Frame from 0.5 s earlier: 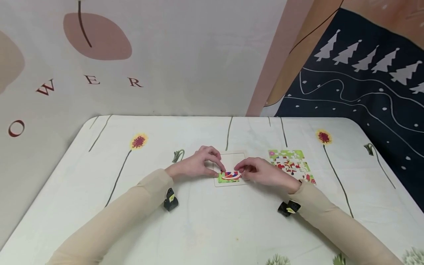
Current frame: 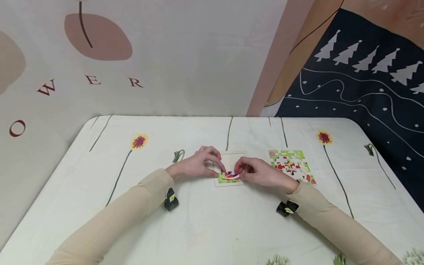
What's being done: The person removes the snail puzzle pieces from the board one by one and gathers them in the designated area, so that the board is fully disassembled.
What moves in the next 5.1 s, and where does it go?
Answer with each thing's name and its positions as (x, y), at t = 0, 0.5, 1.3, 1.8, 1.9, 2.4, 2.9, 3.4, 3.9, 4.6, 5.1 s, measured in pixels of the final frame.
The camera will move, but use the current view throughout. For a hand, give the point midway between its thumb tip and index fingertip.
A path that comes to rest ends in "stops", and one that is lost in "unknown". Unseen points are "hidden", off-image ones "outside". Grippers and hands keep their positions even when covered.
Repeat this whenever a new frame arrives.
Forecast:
red and purple striped puzzle piece: (232, 177) (233, 177) (248, 174) (259, 174) (262, 175) (277, 174) (287, 175) (292, 176) (293, 178) stops
right hand: (232, 175) (233, 174) (247, 171) (260, 171) (262, 172) (276, 171) (285, 170) (292, 172) (293, 175) stops

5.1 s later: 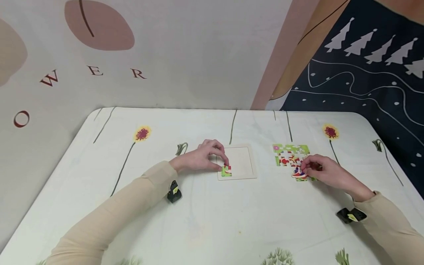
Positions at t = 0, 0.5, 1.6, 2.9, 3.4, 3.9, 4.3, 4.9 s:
green corner puzzle piece: (226, 172) (226, 172) (226, 172) (226, 172) (227, 171) (228, 172) (229, 173) (249, 174)
left hand: (218, 167) (218, 168) (215, 156) stops
right hand: (297, 171) (298, 169) (247, 164) (224, 168) (224, 167) (225, 167) (226, 167) (247, 167)

